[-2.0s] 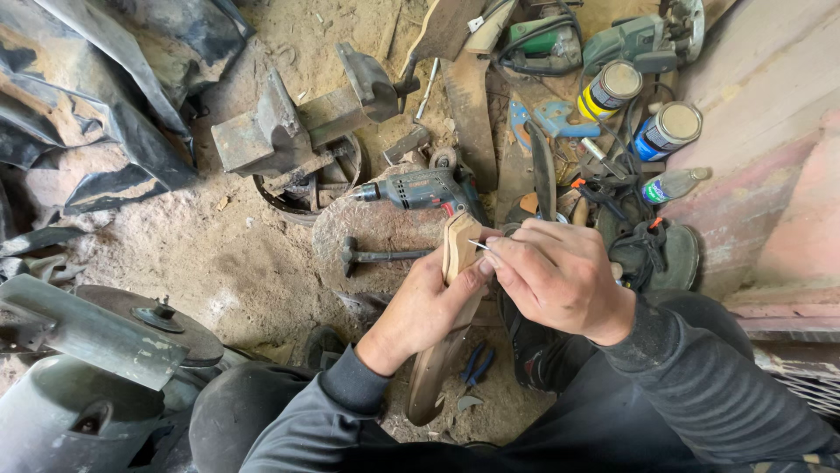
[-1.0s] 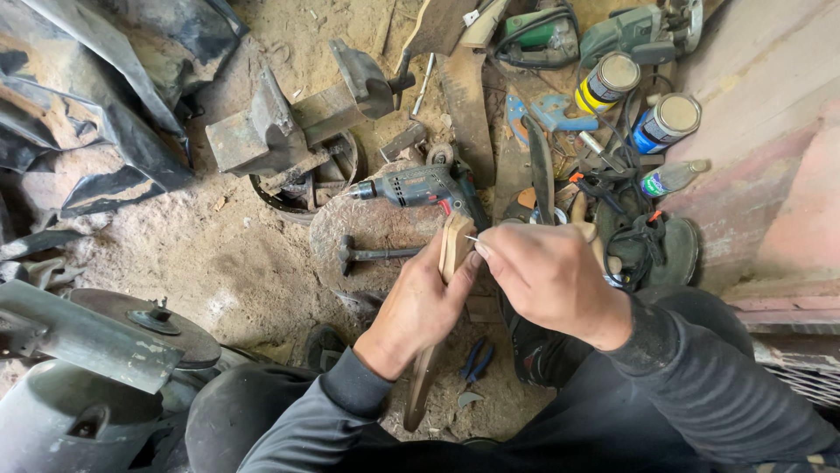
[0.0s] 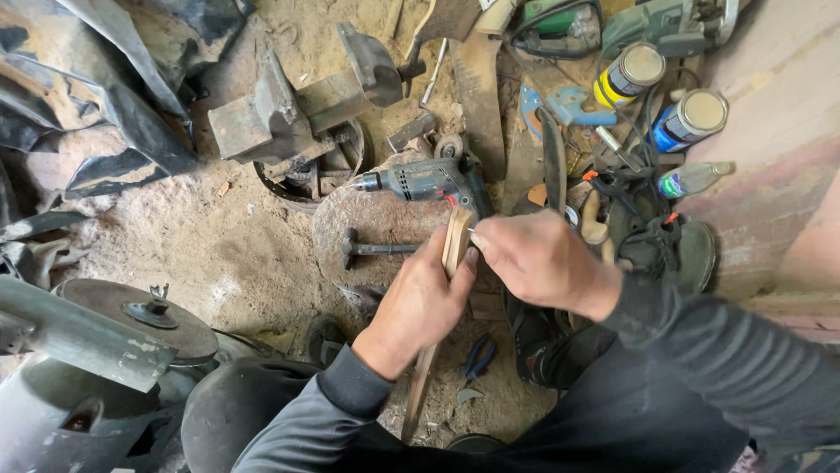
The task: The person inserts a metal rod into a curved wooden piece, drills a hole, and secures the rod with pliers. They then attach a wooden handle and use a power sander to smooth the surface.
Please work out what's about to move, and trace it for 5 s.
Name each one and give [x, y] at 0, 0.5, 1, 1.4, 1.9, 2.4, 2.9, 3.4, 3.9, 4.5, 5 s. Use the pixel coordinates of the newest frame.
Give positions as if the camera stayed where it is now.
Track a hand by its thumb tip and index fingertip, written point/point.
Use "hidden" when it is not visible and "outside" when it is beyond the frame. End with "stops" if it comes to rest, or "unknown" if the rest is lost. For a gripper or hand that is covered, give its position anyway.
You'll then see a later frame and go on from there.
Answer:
left hand: [473, 255]/[459, 238] [464, 254]/[459, 214] [473, 260]/[467, 234] [465, 257]/[452, 237] [467, 263]/[457, 244] [469, 261]/[459, 242] [473, 262]/[466, 229] [465, 260]/[457, 231] [462, 261]/[447, 246] [458, 258]/[445, 246] [460, 254]/[440, 241]
right hand: [482, 238]/[483, 235] [508, 224]/[489, 247] [509, 243]/[508, 227] [494, 238]/[485, 256] [496, 240]/[501, 237] [497, 248]/[493, 238] [494, 247]/[492, 238] [484, 247]/[487, 241] [476, 235]/[476, 236] [468, 237]/[467, 233] [471, 222]/[467, 237]

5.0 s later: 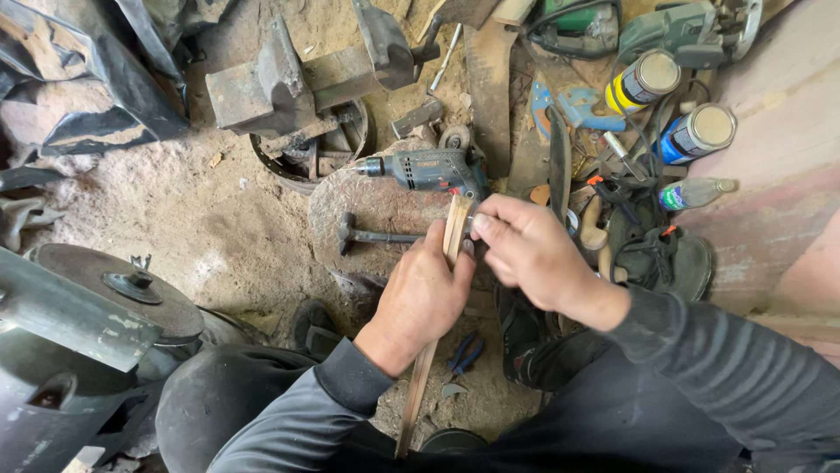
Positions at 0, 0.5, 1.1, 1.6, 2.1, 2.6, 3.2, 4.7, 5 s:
curved wooden piece: [429, 336] [442, 332] [446, 305] [418, 333] [419, 329] [412, 329] [414, 331] [414, 336] [407, 331]
thin bent metal rod: [471, 219] hidden hidden [488, 231] [480, 227] [466, 221] [470, 221] [485, 236] [477, 234]
left hand: [467, 250]/[446, 235] [475, 263]/[438, 212] [481, 264]/[454, 229] [468, 271]/[479, 244] [464, 265]/[482, 215] [455, 255]/[461, 224] [458, 253]/[452, 217] [466, 265]/[473, 226] [462, 264]/[469, 232]
right hand: [482, 218]/[476, 233] [497, 212]/[488, 227] [522, 215]/[515, 227] [500, 251]/[497, 235] [487, 241]/[478, 220] [473, 222]/[470, 236] [476, 222]/[475, 227] [494, 244]/[495, 239] [488, 237]/[487, 240]

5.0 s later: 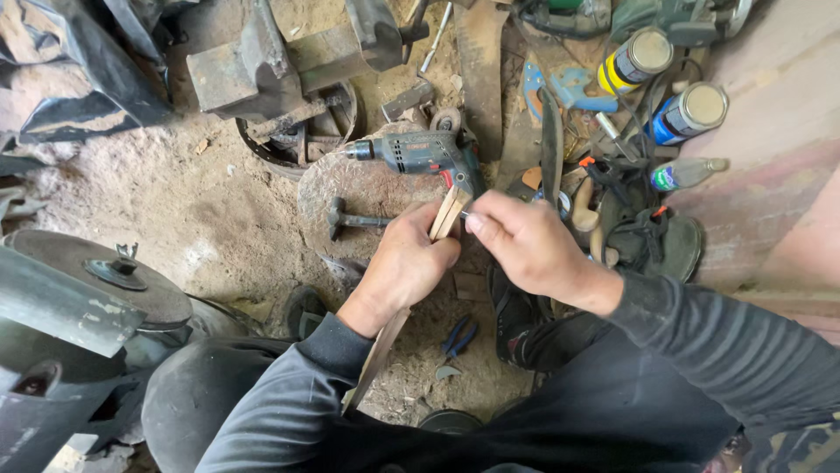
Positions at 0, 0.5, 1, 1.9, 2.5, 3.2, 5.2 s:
curved wooden piece: [398, 313] [402, 313] [405, 310] [403, 318] [403, 315] [294, 257] [380, 317]
thin bent metal rod: [466, 214] [472, 218] [475, 221] [466, 221] [473, 233] [515, 243] [390, 203]
left hand: [452, 245]/[459, 212] [457, 253]/[459, 242] [457, 251]/[469, 220] [449, 255]/[454, 233] [451, 261]/[454, 241] [263, 189]/[266, 154] [385, 283]/[419, 248]
right hand: [478, 217]/[477, 220] [483, 227]/[492, 221] [490, 226]/[488, 243] [476, 225]/[483, 221] [488, 247]/[486, 241] [530, 254]/[524, 247] [378, 217]/[372, 199]

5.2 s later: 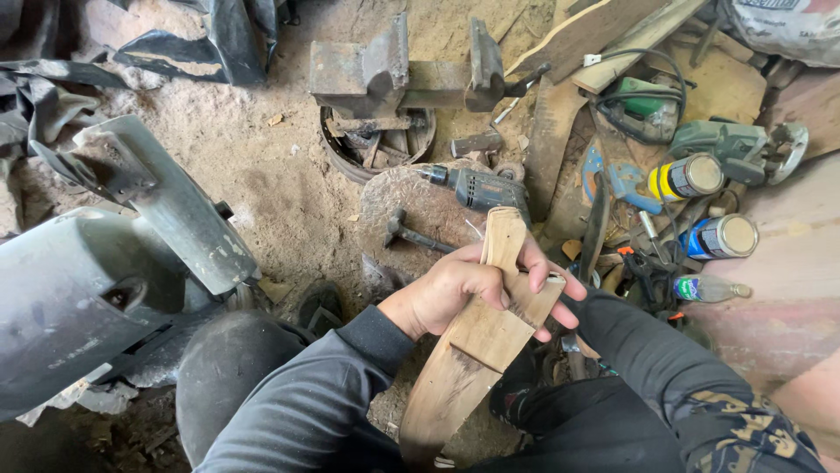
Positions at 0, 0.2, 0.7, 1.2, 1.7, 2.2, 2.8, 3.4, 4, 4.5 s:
curved wooden piece: [479, 335] [452, 307] [391, 259] [383, 258] [402, 256] [405, 262] [402, 264] [409, 267] stops
grey electric drill with red trigger: [486, 191] [495, 189] [495, 189] [684, 261] [560, 287] [563, 287] [558, 286] [553, 284] stops
left hand: [492, 305]/[537, 284] [489, 253]/[511, 232] [416, 190]/[422, 169] [413, 198]/[423, 180] [426, 188]/[440, 167] [439, 188]/[449, 167] [447, 197]/[452, 175] [449, 200]/[458, 181] [439, 208]/[440, 200] [439, 207]/[440, 206]
right hand: [451, 240]/[448, 222] [510, 210]/[526, 189] [502, 193]/[504, 204] [661, 366]/[642, 302] [595, 378]/[582, 356] [597, 376]/[589, 354] [594, 376]/[587, 348] [587, 374]/[585, 356] [583, 372]/[582, 370] [587, 371]/[583, 364]

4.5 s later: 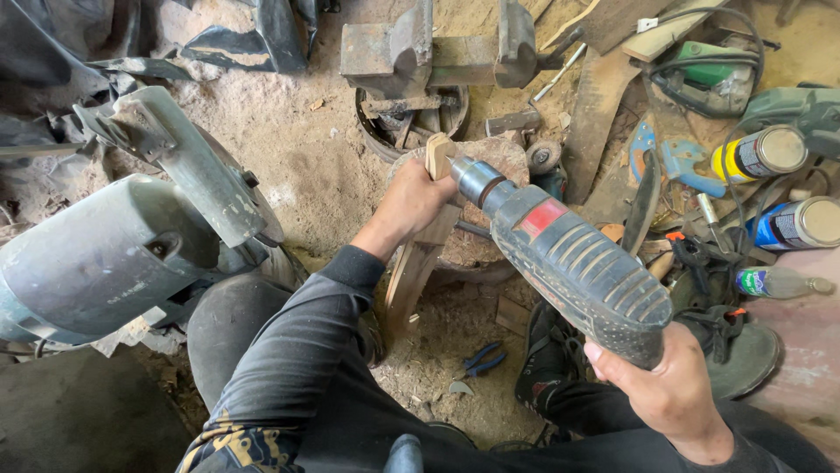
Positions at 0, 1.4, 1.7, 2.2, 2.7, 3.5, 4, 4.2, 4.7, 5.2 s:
curved wooden piece: [423, 242] [416, 246] [418, 252] [418, 252] [395, 228] [399, 220] [404, 212] [401, 213] [402, 223] [422, 237]
grey electric drill with red trigger: [567, 263] [557, 265] [558, 261] [549, 259] [606, 228] [514, 163] [509, 162] [521, 169] stops
left hand: [454, 181]/[456, 181] [447, 185]/[446, 189] [447, 194]/[448, 195] [446, 197]/[449, 188] [402, 147]/[409, 140] [435, 141]/[434, 127] [444, 142]/[443, 121] [442, 140]/[438, 123] [443, 139]/[441, 121] [468, 152]/[470, 134]
right hand: [596, 351]/[593, 345] [590, 354]/[587, 353] [584, 349]/[581, 347] [578, 352]/[574, 344] [632, 317]/[610, 283] [534, 186]/[518, 196] [517, 187]/[532, 179] [472, 212]/[483, 204] [467, 212]/[475, 203] [465, 212]/[469, 202]

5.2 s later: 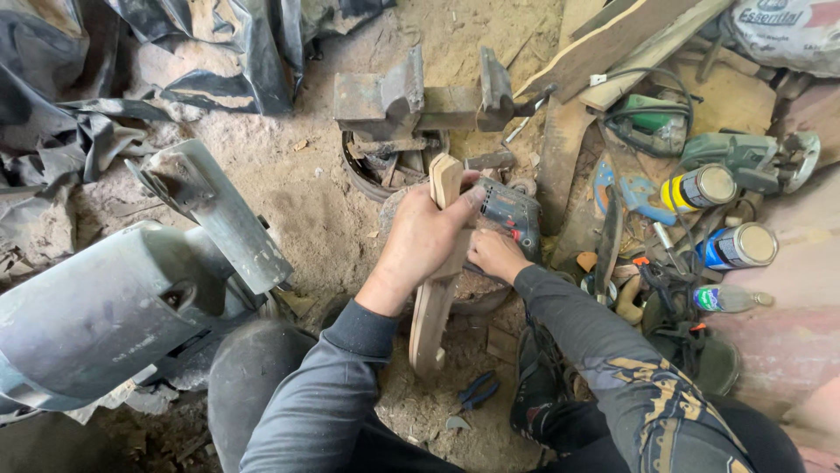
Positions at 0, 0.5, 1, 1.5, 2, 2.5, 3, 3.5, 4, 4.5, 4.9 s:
curved wooden piece: [438, 273] [460, 282] [462, 303] [480, 304] [512, 337] [510, 338] [494, 321] [477, 333] stops
thin bent metal rod: hidden hidden hidden [620, 193] [604, 253] [609, 254] [589, 260] [575, 258] [572, 259] [569, 261] [578, 265]
left hand: [482, 194]/[479, 177] [495, 214]/[496, 173] [485, 190]/[516, 187] [524, 250]/[557, 219] [549, 282]/[571, 259] [556, 284]/[577, 268] [550, 275]/[551, 237] [538, 279]/[551, 246] [535, 278]/[544, 253] stops
right hand: [458, 246]/[460, 237] [447, 243]/[447, 226] [458, 238]/[458, 226] [621, 214]/[599, 229] [590, 270]/[591, 251] [595, 274]/[598, 249] [580, 278]/[569, 271] [564, 275]/[564, 264] [557, 276]/[561, 269] [564, 259]/[554, 281] [568, 278]/[551, 283]

